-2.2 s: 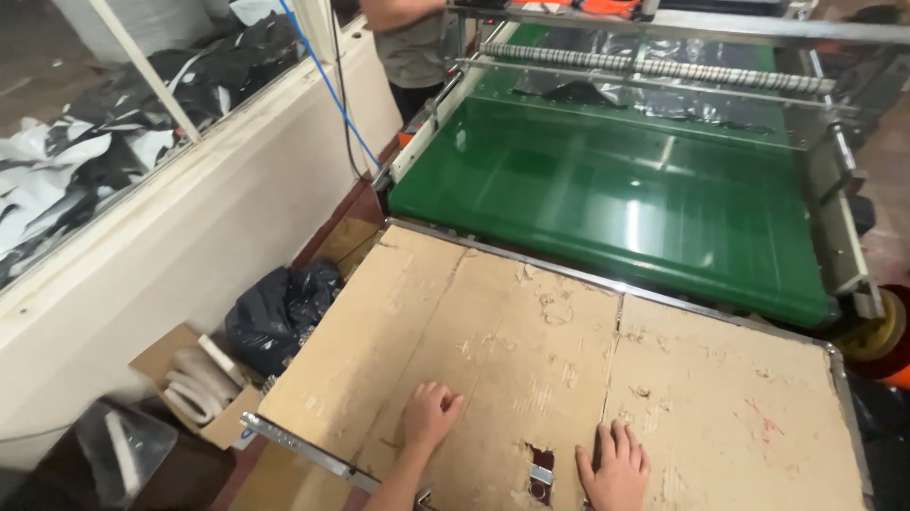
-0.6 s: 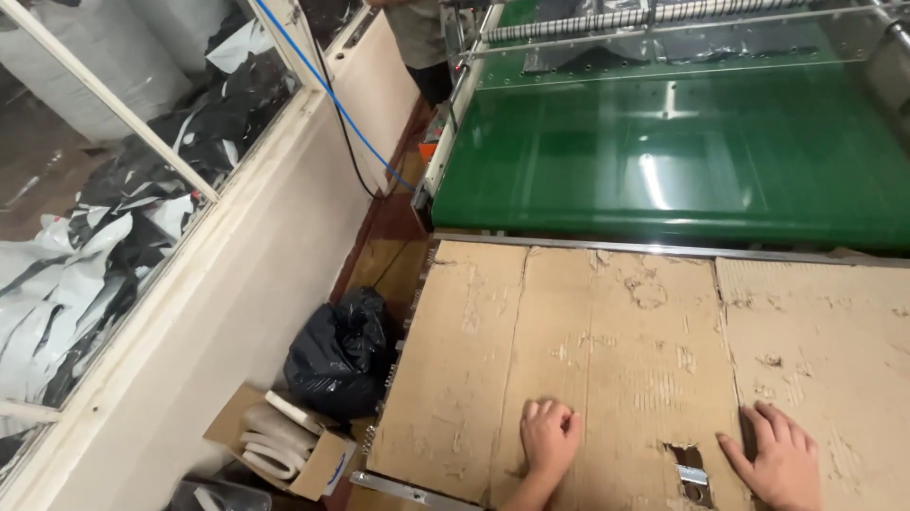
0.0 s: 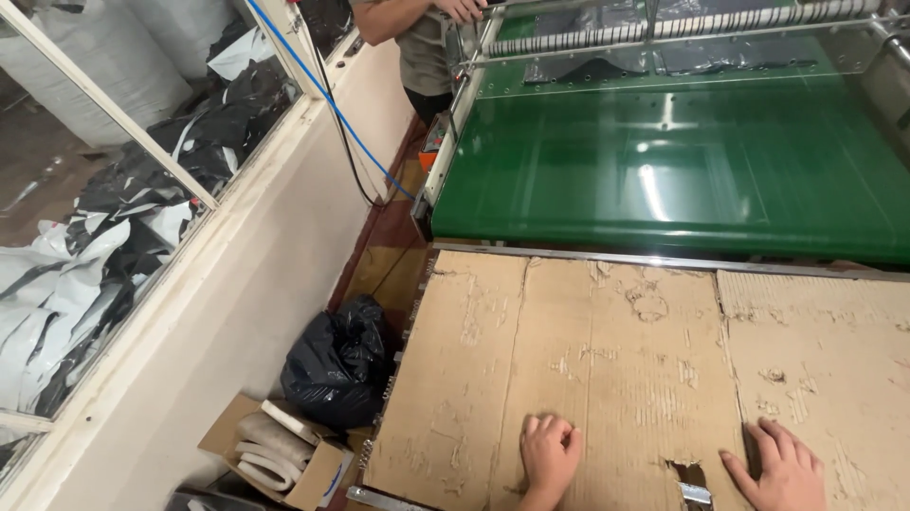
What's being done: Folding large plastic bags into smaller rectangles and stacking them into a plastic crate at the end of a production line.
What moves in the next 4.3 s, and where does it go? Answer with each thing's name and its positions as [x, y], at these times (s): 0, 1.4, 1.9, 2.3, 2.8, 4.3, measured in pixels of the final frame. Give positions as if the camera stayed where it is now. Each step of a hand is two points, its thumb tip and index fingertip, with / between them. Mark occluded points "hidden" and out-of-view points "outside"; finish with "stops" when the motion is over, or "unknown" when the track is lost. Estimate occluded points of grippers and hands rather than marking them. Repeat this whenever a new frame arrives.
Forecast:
black plastic bag: [586, 62] [586, 62] [613, 149] [658, 219] [578, 349] [617, 292]
black plastic bag: [732, 54] [732, 54] [789, 183] [804, 326] stops
left hand: [573, 431]/[567, 443] [558, 255]/[572, 264] [554, 265]/[554, 270] [531, 374]/[531, 380] [571, 489]/[570, 443] [412, 378]/[424, 360]
right hand: [725, 456]/[749, 424] [785, 274]/[765, 278] [784, 282]/[776, 293] [717, 398]/[661, 389] [671, 462]/[681, 446] [792, 436]/[761, 421]

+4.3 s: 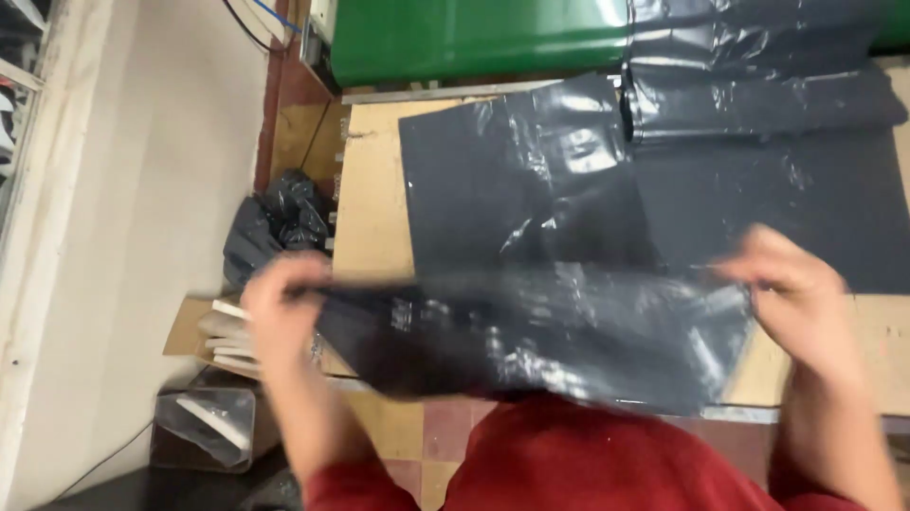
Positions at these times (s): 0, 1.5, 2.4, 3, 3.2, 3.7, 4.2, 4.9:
black plastic bag: [526, 263] [528, 199] [525, 252] [539, 271] [544, 275] [545, 281] [539, 276] [483, 285]
left hand: [316, 301]/[325, 277] [546, 213]/[528, 178] [464, 236]/[443, 228] [476, 354]/[468, 328] [466, 358]/[460, 360] [464, 249]/[492, 283] [465, 280]/[459, 289] [669, 250]/[645, 231]
right hand: [744, 290]/[712, 277] [582, 145]/[622, 130] [633, 225]/[619, 212] [600, 349]/[592, 299] [513, 365]/[497, 323] [583, 323]/[574, 326] [594, 300]/[587, 310] [863, 229]/[907, 239]

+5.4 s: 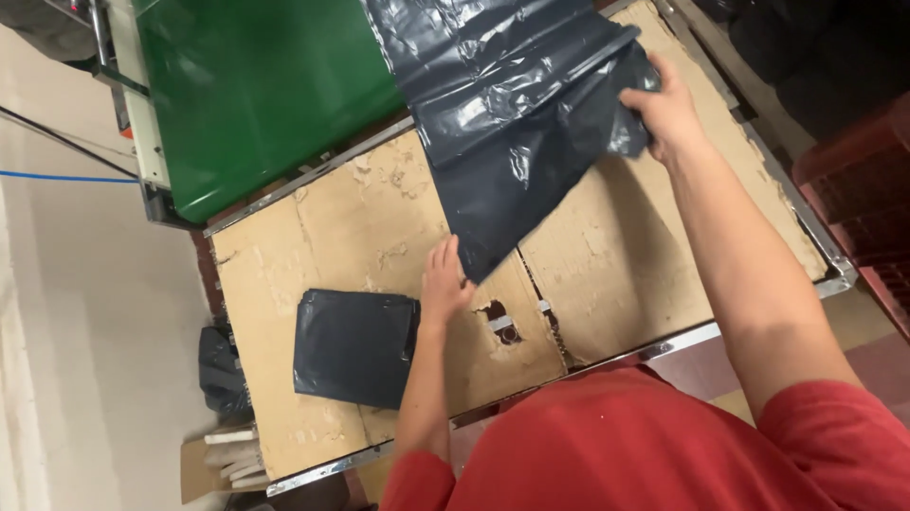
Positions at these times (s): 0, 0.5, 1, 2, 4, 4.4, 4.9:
black plastic bag: [512, 121] [566, 195] [583, 228] [563, 195] [583, 190] [579, 233] [578, 227]
left hand: [466, 281]/[454, 238] [484, 357]/[499, 354] [473, 368]/[471, 344] [480, 174]/[443, 145] [482, 282]/[473, 268] [487, 289]/[458, 272] [523, 334]/[512, 315]
right hand: [623, 95]/[646, 52] [826, 228]/[791, 188] [878, 239]/[888, 214] [588, 82]/[622, 45] [661, 148]/[652, 126] [678, 213]/[678, 191] [622, 288]/[610, 253]

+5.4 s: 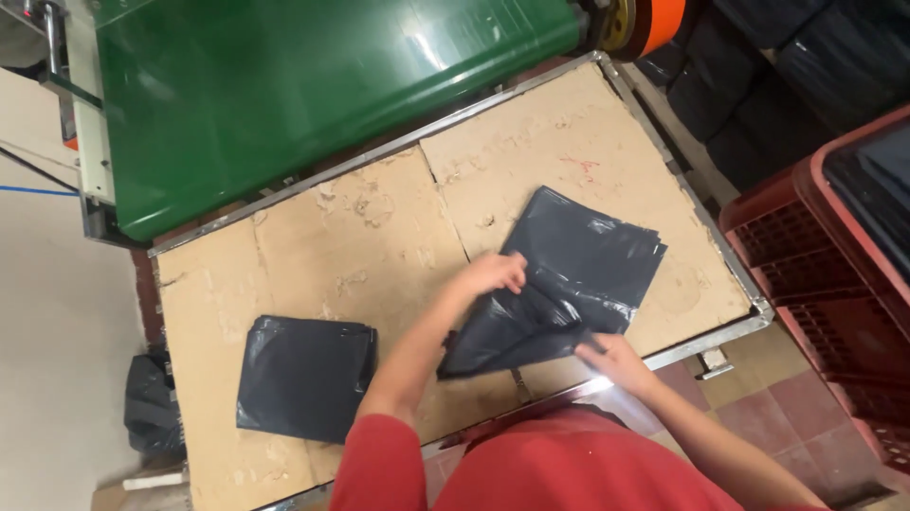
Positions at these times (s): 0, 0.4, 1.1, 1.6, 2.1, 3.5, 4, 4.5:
black plastic bag: [306, 378] [306, 378] [306, 378] [306, 378] [333, 380] outside hidden hidden
black plastic bag: [562, 284] [577, 260] [349, 327] [286, 386] [295, 393] outside outside hidden
left hand: [519, 255]/[528, 281] [512, 248]/[496, 261] [317, 368]/[289, 382] [259, 362]/[238, 368] [313, 359]/[294, 339] outside [609, 375]/[605, 364] [361, 418]/[369, 418]
right hand: [577, 343]/[575, 347] [619, 286]/[612, 305] [436, 309]/[444, 293] [354, 370]/[362, 355] [337, 374]/[340, 307] outside outside [470, 288]/[485, 257]

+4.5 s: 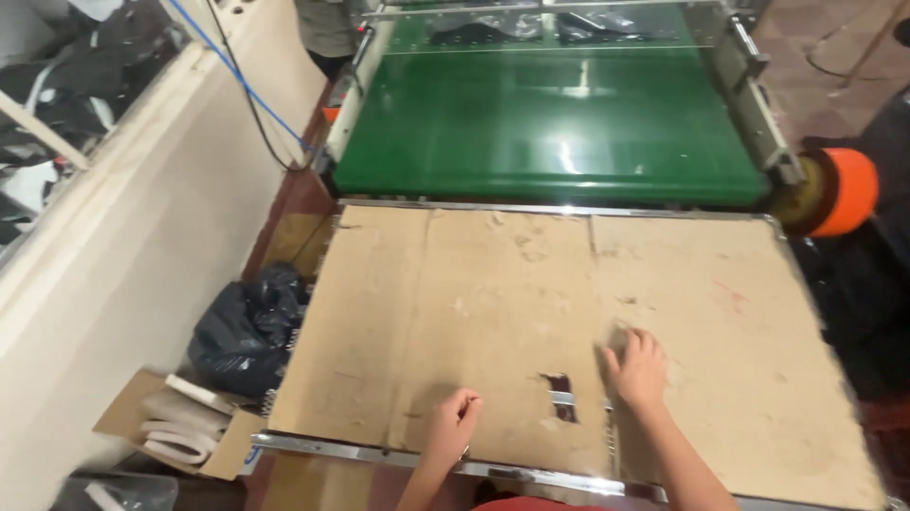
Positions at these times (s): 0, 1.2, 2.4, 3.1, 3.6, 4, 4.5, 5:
black plastic bag: [486, 26] [486, 26] [456, 231] [456, 302] [458, 292] [459, 295] [462, 301] [455, 336]
left hand: [476, 402]/[480, 407] [460, 233]/[463, 239] [420, 322]/[422, 330] [395, 281]/[375, 263] [363, 379]/[356, 386] [432, 330]/[409, 310] [479, 307]/[472, 290] [352, 301]/[390, 308]
right hand: [603, 349]/[627, 330] [619, 231]/[619, 236] [540, 384]/[559, 375] [530, 300]/[532, 305] [537, 340]/[539, 343] [533, 317]/[554, 312] [503, 221]/[515, 218] [535, 342]/[531, 332]

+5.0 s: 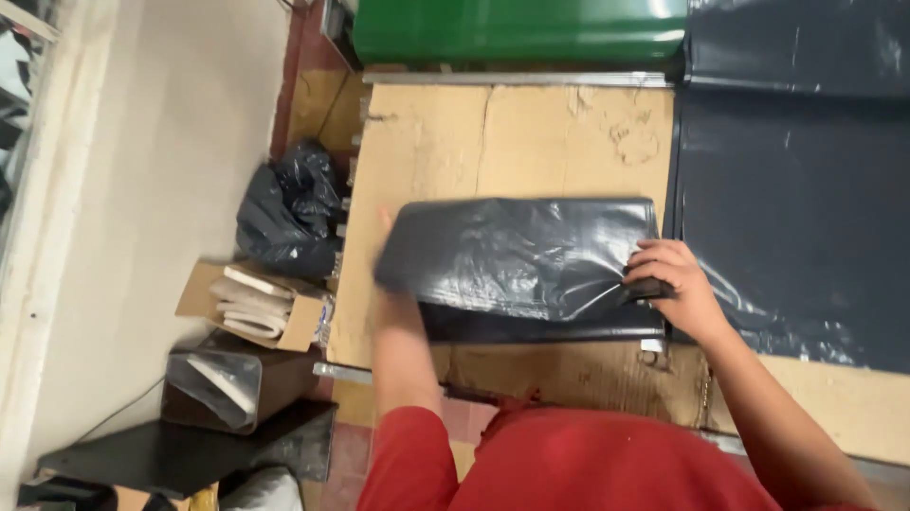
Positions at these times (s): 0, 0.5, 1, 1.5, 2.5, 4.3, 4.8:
black plastic bag: [523, 270] [529, 282] [536, 278] [540, 315] [512, 287] stops
black plastic bag: [796, 185] [796, 185] [796, 185] [796, 185] [902, 236] outside [857, 256]
left hand: [394, 215]/[439, 218] [513, 239]/[504, 210] [475, 311]/[445, 271] [509, 366]/[503, 367] [718, 284]/[687, 290] [849, 358]/[827, 347] [685, 164]/[660, 162]
right hand: [631, 290]/[626, 277] [533, 290]/[541, 239] [593, 241]/[621, 200] [522, 399]/[515, 364] outside outside outside

